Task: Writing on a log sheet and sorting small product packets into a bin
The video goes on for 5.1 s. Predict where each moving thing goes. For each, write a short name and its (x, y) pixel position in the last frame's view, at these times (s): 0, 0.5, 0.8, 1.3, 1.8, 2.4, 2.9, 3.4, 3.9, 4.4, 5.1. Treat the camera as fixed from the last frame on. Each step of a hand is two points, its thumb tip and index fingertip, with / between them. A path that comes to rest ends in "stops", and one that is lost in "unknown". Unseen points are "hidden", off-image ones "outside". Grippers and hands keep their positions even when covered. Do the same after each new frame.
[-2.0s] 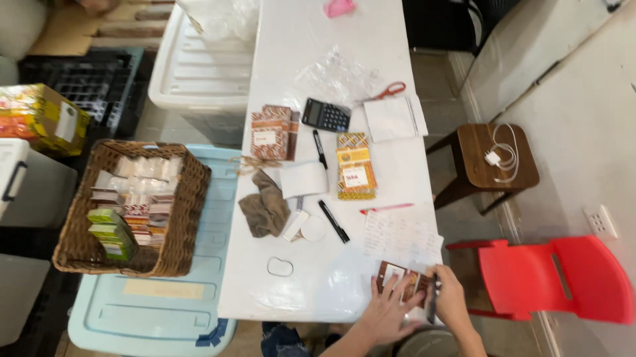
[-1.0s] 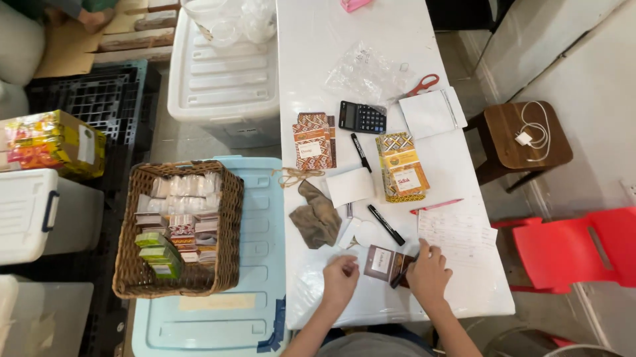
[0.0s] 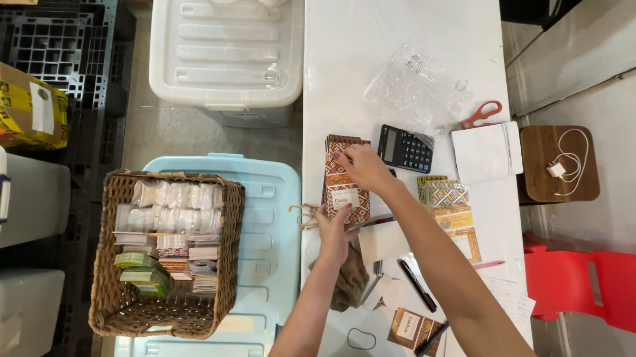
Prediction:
stack of orange patterned packets: (347, 185) (347, 196) (348, 197) (345, 204) (332, 249) outside outside outside outside outside outside
dark rubber band: (361, 339) (361, 339) (361, 339) (361, 339) (361, 339) (359, 340) (357, 341) (407, 327) stops
left hand: (351, 201)/(324, 204) (355, 212)/(324, 208) (353, 215)/(332, 216) (349, 222)/(330, 222) (337, 274)/(313, 260) outside outside outside outside/(322, 338) outside/(323, 336) outside/(317, 356)
right hand: (338, 153)/(344, 162) (340, 166)/(345, 175) (351, 169)/(346, 169) (345, 174)/(343, 166) (355, 245)/(352, 213) outside/(342, 356) (374, 340)/(365, 343) (348, 286)/(350, 270) (358, 315)/(357, 313) outside outside

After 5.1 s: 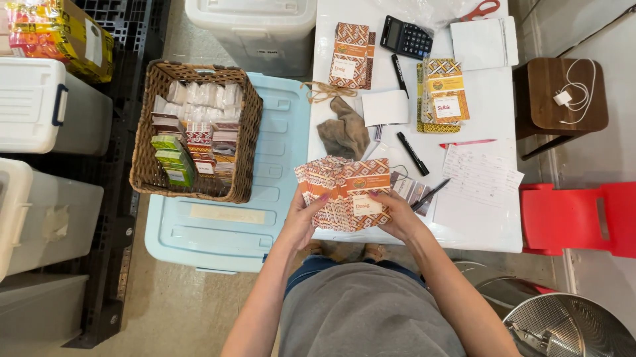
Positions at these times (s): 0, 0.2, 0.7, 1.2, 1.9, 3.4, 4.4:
stack of orange patterned packets: (344, 193) (344, 193) (349, 188) (351, 189) (354, 194) (348, 219) (349, 213)
left hand: (329, 197)/(317, 176) (332, 204)/(318, 178) (324, 196)/(308, 172) (336, 200)/(322, 175) (351, 218)/(341, 189) (353, 230)/(342, 212) (341, 140)/(350, 132)
right hand: (367, 193)/(367, 188) (367, 195)/(366, 191) (383, 192)/(374, 183) (368, 200)/(367, 185) (355, 216)/(357, 194) (352, 153)/(353, 154) (361, 226)/(353, 203)

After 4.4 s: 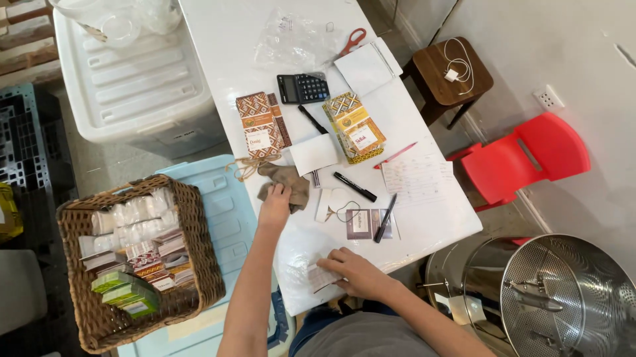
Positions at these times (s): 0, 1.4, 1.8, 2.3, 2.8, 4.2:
stack of orange patterned packets: (320, 275) (291, 286) (287, 276) (288, 290) (286, 290) (267, 292)
left hand: (283, 200)/(289, 189) (297, 292)/(288, 268) (295, 291)/(287, 261) (292, 304)/(279, 278) (291, 306)/(277, 282) (264, 320)/(253, 285)
right hand: (337, 282)/(319, 264) (299, 271)/(301, 252) (305, 258)/(314, 262) (307, 269)/(312, 271) (304, 270)/(313, 273) (305, 276)/(304, 276)

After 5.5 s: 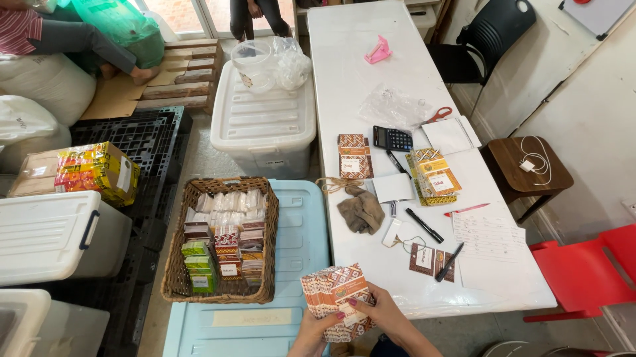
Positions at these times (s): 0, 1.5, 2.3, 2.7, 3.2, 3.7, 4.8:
stack of orange patterned packets: (338, 301) (328, 297) (329, 302) (315, 314) (311, 317) (310, 314) (318, 313)
single orange patterned packet: hidden hidden hidden (345, 291) (364, 279) stops
left hand: (344, 312)/(338, 290) (332, 307)/(323, 284) (332, 313)/(325, 291) (323, 317)/(313, 299) (316, 323)/(305, 306) (315, 316)/(305, 305) (324, 319)/(316, 301)
right hand: (348, 300)/(345, 287) (349, 280)/(353, 291) (353, 294)/(364, 300) (353, 292)/(358, 299) (371, 277)/(373, 264) (371, 278)/(375, 268) (337, 312)/(346, 316)

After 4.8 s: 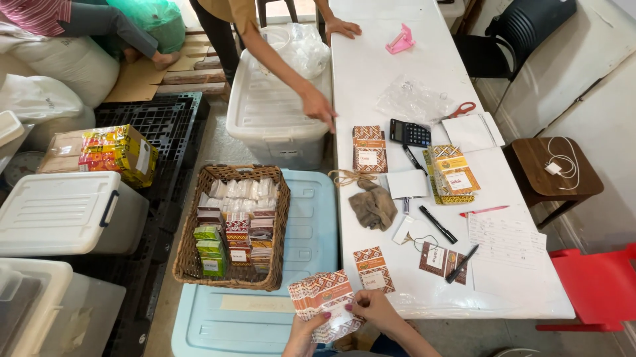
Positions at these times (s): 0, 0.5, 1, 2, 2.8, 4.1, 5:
single orange patterned packet: (374, 271) (374, 271) (374, 271) (375, 272) (370, 269) (364, 261) (369, 266)
right hand: (344, 305)/(353, 311) (347, 302)/(355, 307) (347, 301)/(355, 307) (370, 288)/(388, 258) (373, 278)/(385, 253) (374, 270)/(377, 266) (376, 274)/(382, 267)

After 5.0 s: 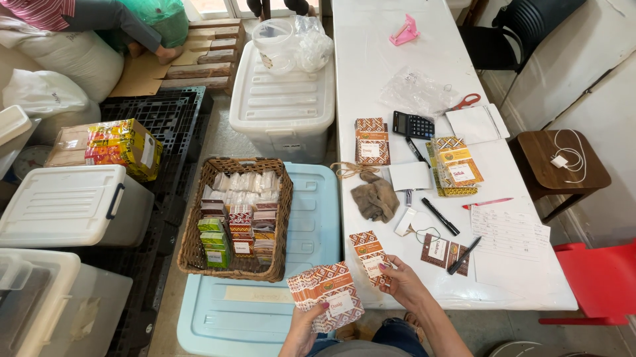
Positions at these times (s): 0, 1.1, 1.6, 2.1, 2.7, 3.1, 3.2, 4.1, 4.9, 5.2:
stack of orange patterned packets: (326, 297) (328, 297) (326, 296) (317, 297) (321, 292) (330, 289) (330, 290) (328, 291) (299, 274) (252, 278)
left hand: (327, 304)/(320, 286) (329, 305)/(321, 288) (327, 304)/(318, 287) (320, 300)/(309, 288) (323, 297)/(313, 287) (334, 297)/(324, 281) (334, 297)/(324, 280) (332, 297)/(322, 282) (311, 283)/(295, 275) (275, 279)/(247, 282)
right hand: (379, 267)/(384, 260) (379, 269)/(385, 262) (381, 266)/(385, 253) (367, 209)/(381, 209) (376, 223)/(377, 219) (357, 271)/(362, 283) (360, 267)/(358, 283) (366, 275)/(363, 278) (357, 280)/(359, 272) (299, 281)/(281, 279)

